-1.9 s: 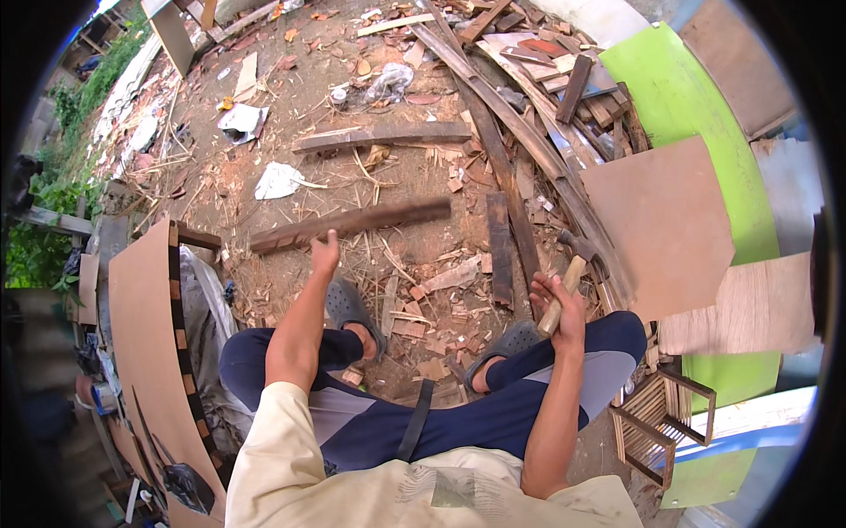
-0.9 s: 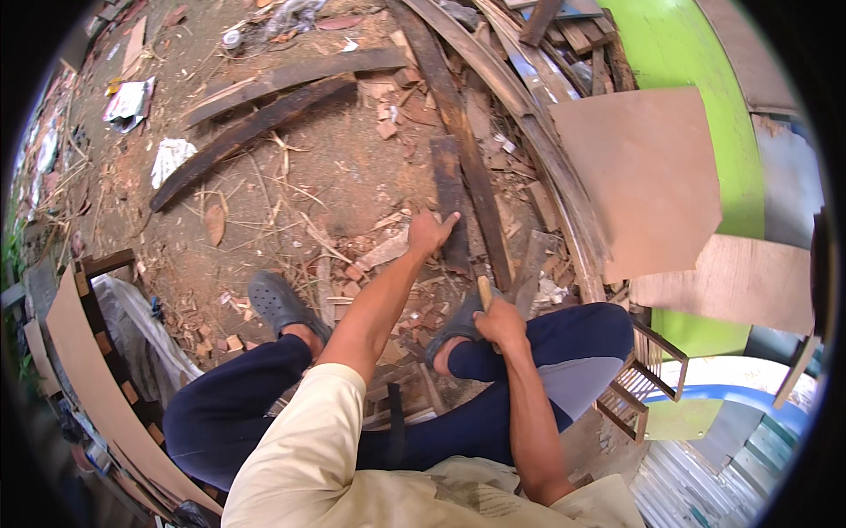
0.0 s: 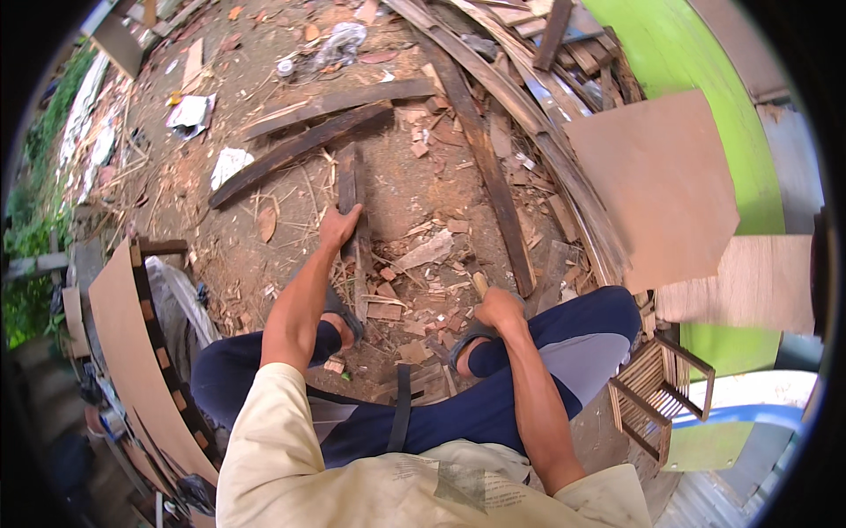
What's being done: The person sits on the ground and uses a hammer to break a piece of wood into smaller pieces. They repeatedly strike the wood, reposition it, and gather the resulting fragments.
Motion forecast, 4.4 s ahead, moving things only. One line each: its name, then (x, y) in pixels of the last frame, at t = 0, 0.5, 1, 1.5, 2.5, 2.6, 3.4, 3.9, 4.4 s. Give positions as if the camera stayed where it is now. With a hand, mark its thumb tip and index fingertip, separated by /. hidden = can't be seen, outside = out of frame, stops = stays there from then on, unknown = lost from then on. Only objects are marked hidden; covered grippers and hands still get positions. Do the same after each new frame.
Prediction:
claw hammer: (481, 285) (462, 280) (476, 286) (523, 225) (523, 224) (509, 225) (451, 312) (478, 328) (554, 365)
short dark wooden plank: (348, 201) (353, 225) (333, 188) (331, 179) stops
long dark tapered beam: (482, 148) (482, 148) (482, 148) (482, 148) (439, 140) (416, 153) (345, 291) (356, 296) (370, 345)
left hand: (360, 205)/(339, 207) (340, 217)/(363, 229) (334, 210)/(314, 180) (437, 306)/(423, 287) (424, 263)/(408, 255) (426, 255)/(409, 249) (385, 187)/(422, 208) (390, 153)/(440, 174) (474, 157)/(488, 168)
right hand: (478, 310)/(489, 303) (466, 303)/(473, 297) (478, 309)/(486, 304) (518, 248)/(535, 237) (492, 259)/(512, 249) (487, 257)/(506, 249) (420, 337)/(423, 329) (456, 361)/(446, 343) (539, 412)/(524, 375)

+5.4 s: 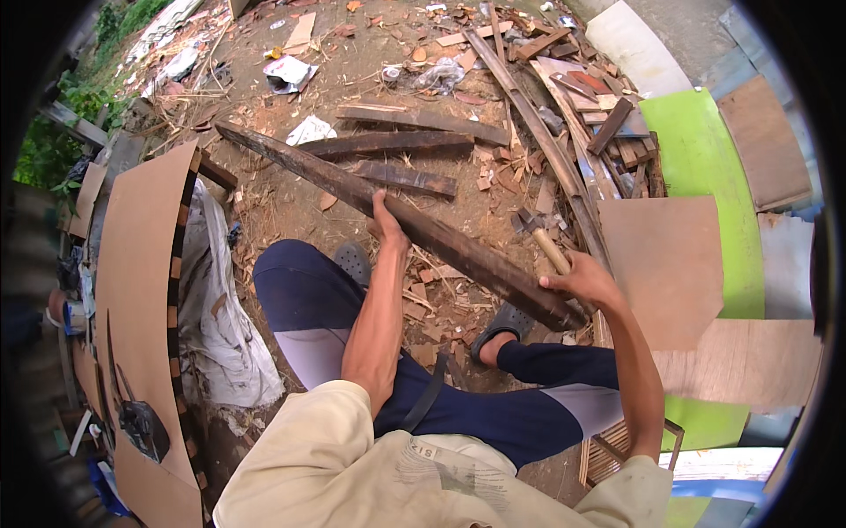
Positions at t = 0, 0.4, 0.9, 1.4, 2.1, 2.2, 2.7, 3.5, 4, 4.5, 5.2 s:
claw hammer: (547, 246) (558, 257) (563, 271) (555, 270) (611, 258) (621, 257) (584, 281) (597, 332) (606, 327) (538, 312) (535, 272)
long dark tapered beam: (397, 215) (396, 229) (403, 222) (401, 218) (419, 224) (417, 223) (401, 225) (534, 187) stops
left hand: (391, 192)/(389, 201) (400, 209)/(385, 232) (395, 199)/(410, 202) (392, 204)/(407, 203) (364, 206)/(402, 189) (363, 204)/(403, 188) (382, 200)/(409, 202) (518, 188)/(505, 200) (514, 235)/(504, 241) (550, 233)/(537, 252) (549, 352)/(539, 339)
right hand: (543, 286)/(560, 279) (547, 284)/(568, 278) (549, 299)/(574, 292) (550, 295)/(576, 286) (596, 270)/(601, 277) (603, 267)/(602, 274) (565, 308)/(576, 295) (582, 328)/(583, 328) (597, 317)/(594, 319) (540, 306)/(538, 310) (578, 366)/(569, 367)

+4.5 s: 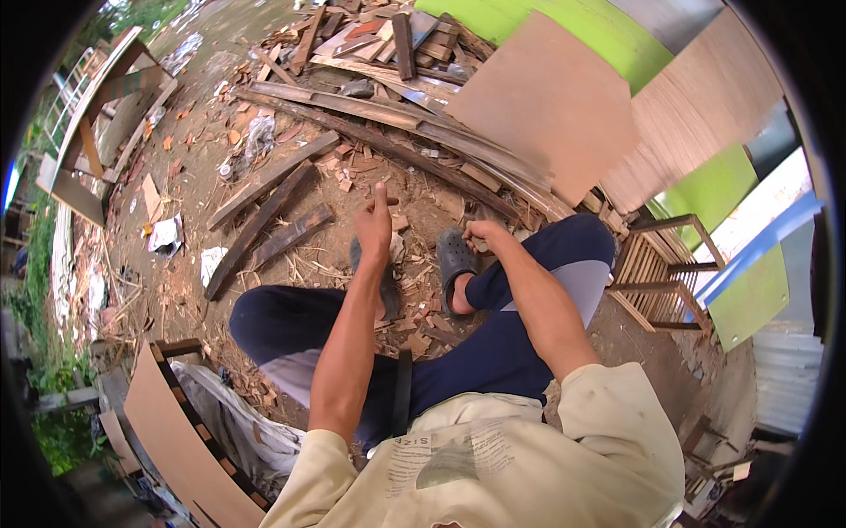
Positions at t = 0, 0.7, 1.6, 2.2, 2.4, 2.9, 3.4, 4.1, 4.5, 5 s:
claw hammer: (469, 238) (444, 209) stops
slatted wooden stool: (664, 273) (664, 273) (670, 283) (665, 295) (675, 273) (666, 298) stops
brown plywood sheet with cut corner: (549, 103) (549, 103) (549, 103) (549, 103) (549, 103) (549, 103) (549, 103) (559, 109) (670, 123) (639, 147)
left hand: (387, 185)/(399, 205) (504, 260)/(489, 258) (538, 250)/(525, 265) (555, 232)/(546, 247) (550, 228)/(544, 241) (522, 221)/(517, 234) (497, 235)/(491, 246) (495, 228)/(488, 238) (494, 226)/(487, 235) (490, 227)/(481, 235)
right hand: (464, 232)/(466, 236) (539, 250)/(531, 257) (691, 281)/(673, 284) (712, 284)/(707, 287) (699, 280)/(690, 287) (659, 278)/(671, 287) (570, 232)/(583, 233) (617, 134)/(616, 135) (681, 148)/(682, 151) (645, 213)/(640, 223)

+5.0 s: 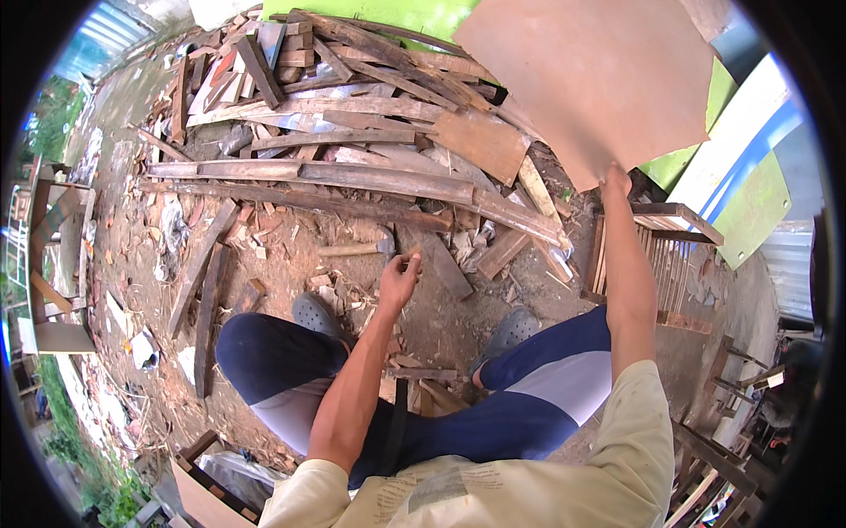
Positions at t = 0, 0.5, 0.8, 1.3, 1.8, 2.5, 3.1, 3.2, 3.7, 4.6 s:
brown plywood sheet with cut corner: (588, 77) (590, 58) stops
rough brown wooden plank: (394, 59) (394, 59) (394, 59) (394, 59) (394, 59) (394, 59) (374, 44) (375, 44) (368, 57) (384, 47)
thin dark wooden strip: hidden hidden hidden hidden hidden hidden (352, 62) (352, 62) (352, 62) (391, 84)
left hand: (421, 254)/(419, 260) (462, 250)/(452, 227) (432, 281)/(426, 250) (381, 265)/(375, 236) (364, 255)/(356, 234) (366, 199)/(335, 178) (391, 196)/(344, 176) stops
right hand: (616, 158)/(614, 169) (518, 182)/(537, 178) (435, 221)/(450, 220) (462, 200)/(467, 191) (447, 242)/(450, 236) (408, 167)/(415, 159) (445, 92)/(463, 71) (446, 91)/(465, 71) (430, 106)/(448, 92) (440, 98)/(447, 86)

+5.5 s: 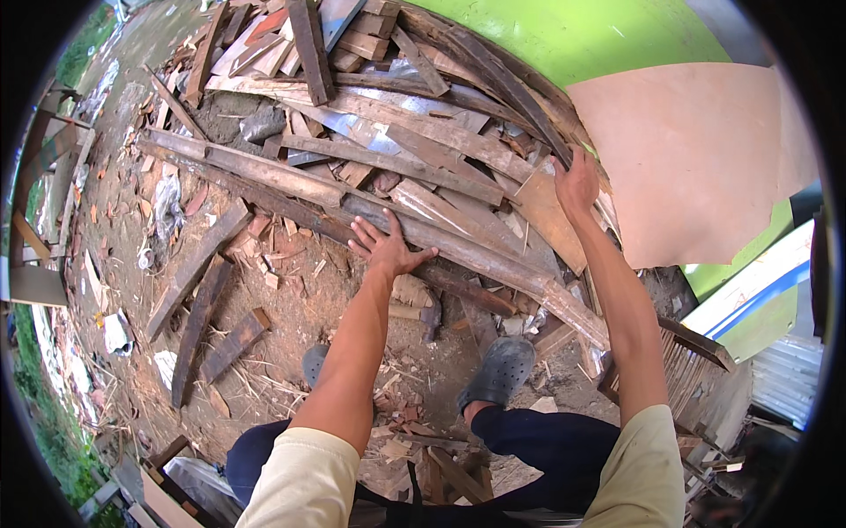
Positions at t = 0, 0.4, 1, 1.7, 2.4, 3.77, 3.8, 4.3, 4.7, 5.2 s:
grooved light wooden beam: (509, 255) (509, 255) (478, 251) (533, 258) outside outside outside outside outside outside
thin dark wooden strip: (516, 90) (502, 140) (502, 140) hidden hidden hidden hidden hidden hidden hidden
right hand: (553, 160)/(570, 145) (491, 195)/(503, 185) (451, 242)/(479, 226) (492, 201)/(505, 161) (782, 261)/(733, 185) (199, 225)/(274, 162) (186, 248)/(263, 177) (111, 365)/(162, 241) (227, 342)/(280, 244) (202, 456)/(201, 344)

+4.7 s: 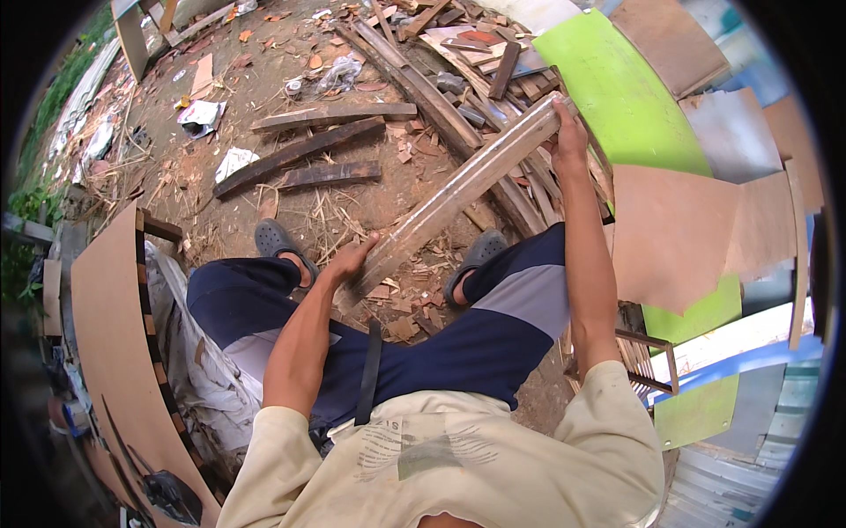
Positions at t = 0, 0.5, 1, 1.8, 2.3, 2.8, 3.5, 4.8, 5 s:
grooved light wooden beam: (452, 198) (445, 170) (441, 179) (387, 204) (275, 271) (232, 317) (178, 385) (191, 384) (186, 374)
hand saw: (119, 442) (119, 442) (119, 442) (119, 442) (119, 442) (119, 442) (119, 442) (93, 457) (118, 438)
left hand: (374, 236)/(364, 250) (348, 243)/(354, 247) (348, 256)/(349, 270) (327, 256)/(332, 266) (231, 277)/(255, 274) (174, 347)/(190, 357) (146, 446)/(144, 449) (121, 476)/(133, 474) (145, 455)/(157, 439)
right hand: (552, 97)/(550, 101) (559, 94)/(536, 92) (531, 111)/(522, 85) (409, 141)/(401, 114) (215, 233)/(221, 189) (180, 322)/(180, 289) (137, 404)/(140, 387) (144, 394)/(149, 368) (142, 383)/(151, 360)

